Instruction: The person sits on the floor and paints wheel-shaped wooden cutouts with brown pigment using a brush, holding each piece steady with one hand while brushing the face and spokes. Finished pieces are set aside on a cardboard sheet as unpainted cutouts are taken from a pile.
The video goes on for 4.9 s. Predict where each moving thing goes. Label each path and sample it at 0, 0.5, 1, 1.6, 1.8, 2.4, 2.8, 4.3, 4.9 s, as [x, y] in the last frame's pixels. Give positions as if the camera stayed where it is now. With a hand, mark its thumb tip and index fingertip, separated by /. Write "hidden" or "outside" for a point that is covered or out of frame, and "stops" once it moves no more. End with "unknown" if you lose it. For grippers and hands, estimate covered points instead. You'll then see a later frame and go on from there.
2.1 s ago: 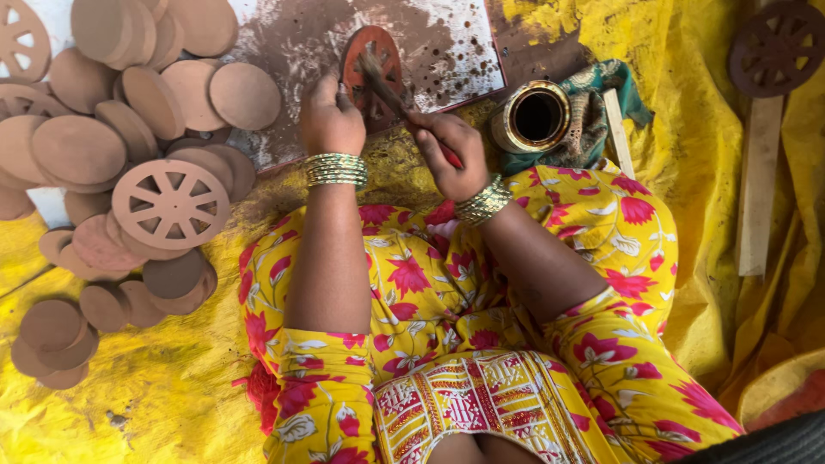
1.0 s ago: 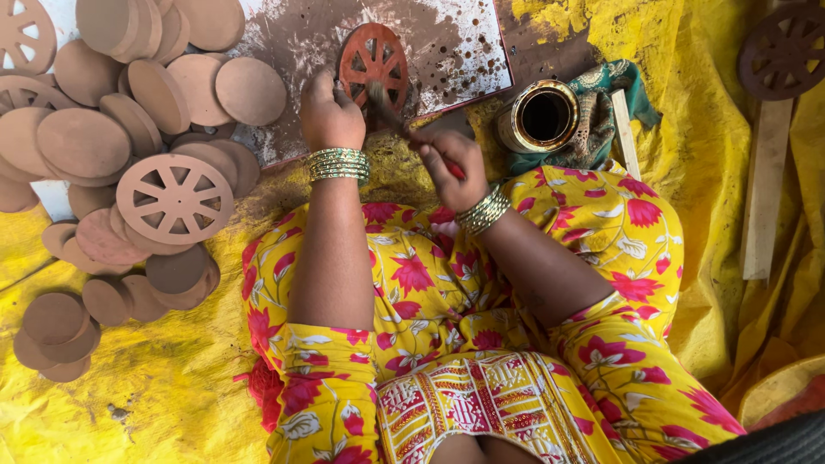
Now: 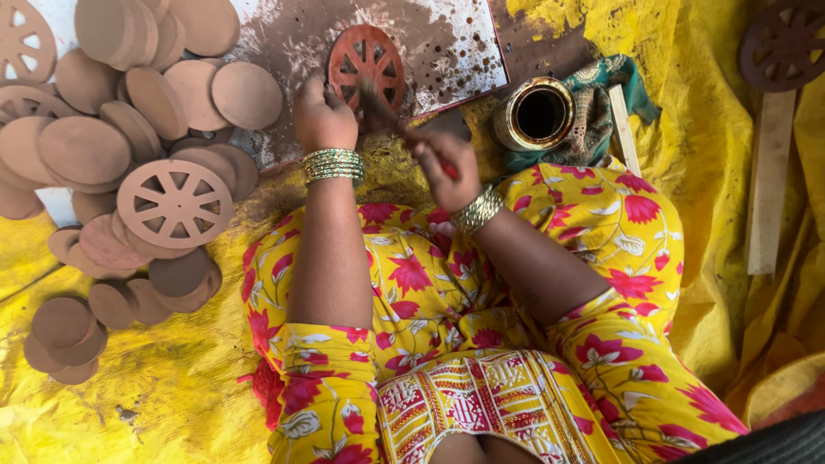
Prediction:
spoked wooden wheel cutout: [366, 75] [368, 78] [368, 79] [351, 66] [364, 74] [372, 75] [370, 74] [370, 76] [360, 78]
red-handled paintbrush: [409, 134] [430, 132] [442, 101] [407, 149] [455, 95] [432, 104] [412, 127] [391, 135] [406, 150]
right hand: [422, 146]/[409, 134] [439, 137]/[432, 127] [452, 111]/[446, 94] [427, 155]/[410, 147] [465, 110]/[458, 92] [441, 124]/[441, 98] [434, 139]/[418, 124] [406, 169]/[397, 145] [423, 169]/[414, 158]

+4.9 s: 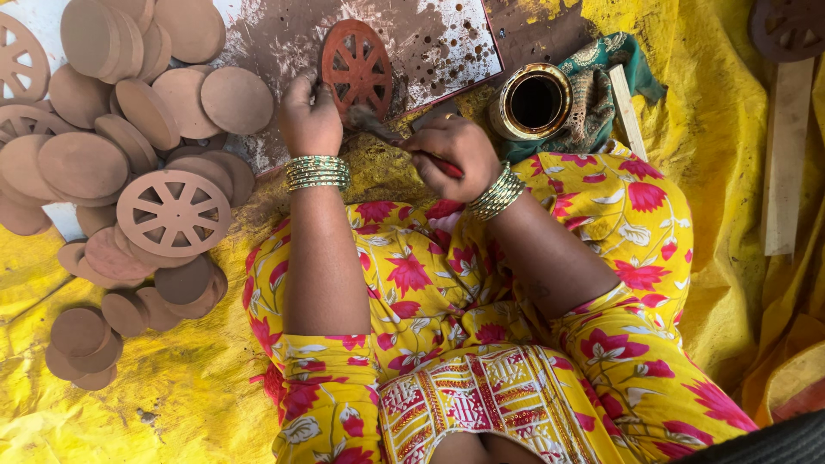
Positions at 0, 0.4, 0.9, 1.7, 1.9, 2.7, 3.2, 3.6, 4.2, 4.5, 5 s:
spoked wooden wheel cutout: [356, 73] [358, 77] [357, 77] [345, 75] [347, 77] [355, 68] [352, 70] [352, 71] [360, 98] [354, 102] [356, 96]
red-handled paintbrush: [405, 144] [417, 104] [420, 128] [394, 166] [375, 185] [403, 139] [405, 127] [398, 129] [446, 69] [434, 77] [533, 88]
left hand: [323, 86]/[318, 74] [323, 91]/[318, 75] [317, 93]/[313, 76] [306, 88]/[301, 76] [308, 91]/[305, 75] [316, 89]/[311, 70] [316, 88]/[309, 72] [319, 88]/[314, 74] [317, 82]/[319, 61] [329, 83]/[312, 57] [328, 72]/[313, 58]
right hand: [423, 163]/[413, 152] [417, 115]/[416, 92] [436, 128]/[418, 119] [396, 188]/[391, 165] [382, 203]/[369, 176] [417, 154]/[406, 145] [420, 138]/[408, 123] [417, 135]/[403, 122] [463, 93]/[456, 68] [453, 95]/[444, 73] [532, 98]/[533, 81]

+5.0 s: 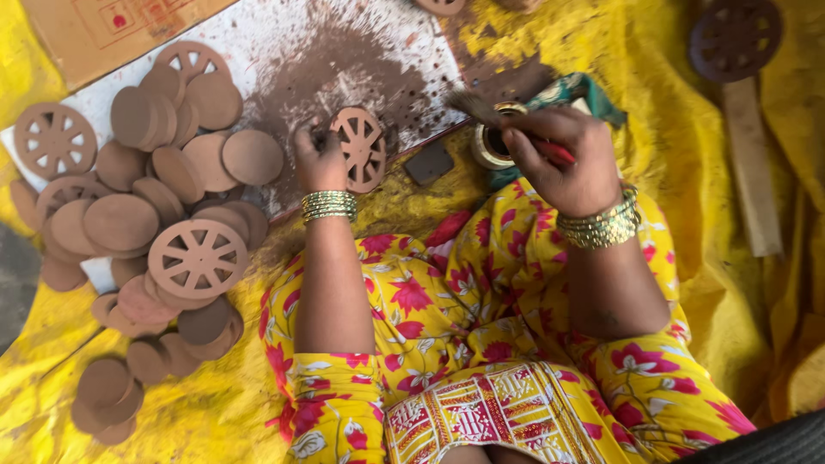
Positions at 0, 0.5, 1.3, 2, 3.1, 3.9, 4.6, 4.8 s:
spoked wooden wheel cutout: [357, 150] [369, 128] [365, 135] [366, 129] [359, 127] [369, 131] stops
red-handled paintbrush: [508, 126] [530, 147] [539, 134] [569, 105] [426, 130] [406, 147] [422, 132] [405, 142]
left hand: [331, 132]/[317, 121] [353, 125]/[337, 108] [348, 132]/[340, 122] [345, 119]/[341, 112] [325, 124]/[321, 121] [336, 131]/[325, 119] [340, 131]/[329, 116] [346, 137]/[336, 122]
right hand: [508, 135]/[507, 120] [525, 149]/[526, 140] [549, 139]/[546, 128] [614, 78]/[602, 85] [452, 134]/[434, 128] [421, 154]/[419, 143] [429, 136]/[426, 127] [417, 154]/[413, 141]

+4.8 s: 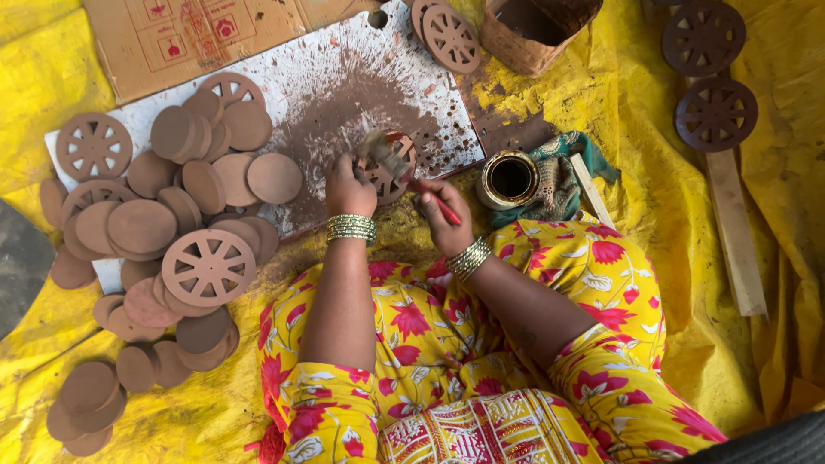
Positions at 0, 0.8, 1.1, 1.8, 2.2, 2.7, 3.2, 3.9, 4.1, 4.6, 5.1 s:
red-handled paintbrush: [414, 182] [439, 188] [423, 183] [421, 219] [427, 196] [431, 199] [430, 195] [427, 192] [414, 222] [413, 202] [418, 201]
right hand: [424, 194]/[421, 181] [443, 192]/[444, 183] [425, 196]/[425, 178] [427, 230]/[423, 219] [427, 207]/[426, 194] [431, 207]/[427, 195] [433, 200]/[427, 192] [430, 197]/[425, 188] [423, 227]/[414, 224] [423, 211]/[417, 202] [428, 207]/[419, 203]

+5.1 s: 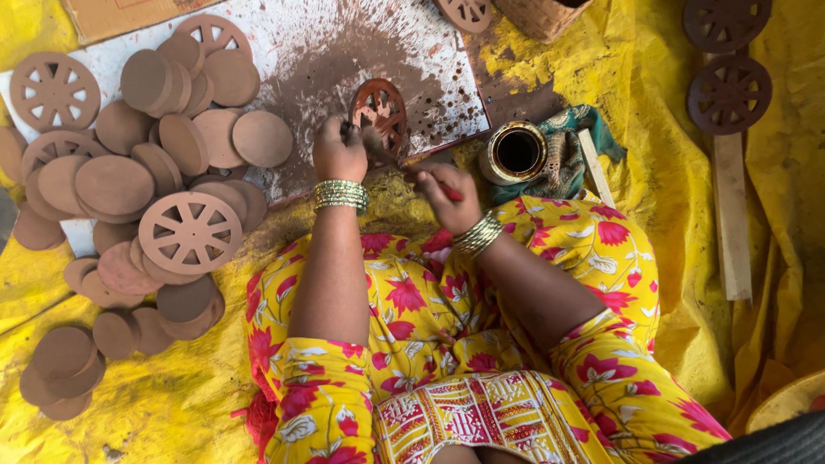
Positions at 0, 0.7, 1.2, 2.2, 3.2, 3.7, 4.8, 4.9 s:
spoked wooden wheel cutout: [379, 121] [380, 120] [380, 123] [384, 119] [388, 124] [384, 123] [372, 144] [371, 148]
red-handled paintbrush: [412, 170] [433, 136] [430, 137] [417, 160] [410, 179] [432, 161] [421, 170] [427, 171]
left hand: [356, 125]/[349, 123] [360, 130]/[354, 126] [359, 131]/[353, 118] [363, 127]/[362, 109] [366, 121]/[367, 109] [365, 122]/[368, 112] [344, 132]/[344, 139] [351, 135]/[344, 139]
right hand: [424, 177]/[414, 172] [443, 151]/[439, 139] [435, 154]/[431, 139] [422, 176]/[416, 160] [416, 191]/[410, 178] [434, 164]/[429, 152] [433, 173]/[421, 165] [435, 171]/[421, 167]

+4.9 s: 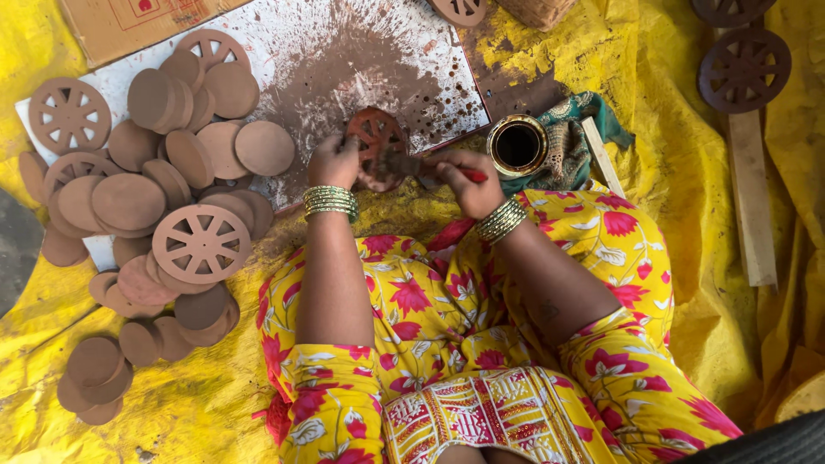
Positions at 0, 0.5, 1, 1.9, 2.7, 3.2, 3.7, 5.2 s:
spoked wooden wheel cutout: [376, 148] [375, 133] [376, 132] [363, 125] [367, 122] [360, 120] [362, 121] [368, 124]
red-handled paintbrush: [432, 168] [434, 144] [429, 152] [403, 182] [401, 190] [421, 175] [418, 178] [424, 171]
left hand: [356, 136]/[350, 141] [357, 135]/[351, 123] [351, 138]/[344, 122] [337, 128]/[331, 126] [344, 131]/[338, 125] [338, 130]/[332, 122] [343, 136]/[332, 133] [342, 138]/[335, 128]
right hand: [440, 167]/[426, 164] [439, 146]/[436, 137] [432, 159]/[429, 150] [411, 201]/[403, 182] [406, 207]/[399, 185] [423, 186]/[419, 170] [425, 188]/[419, 178] [426, 181]/[422, 166]

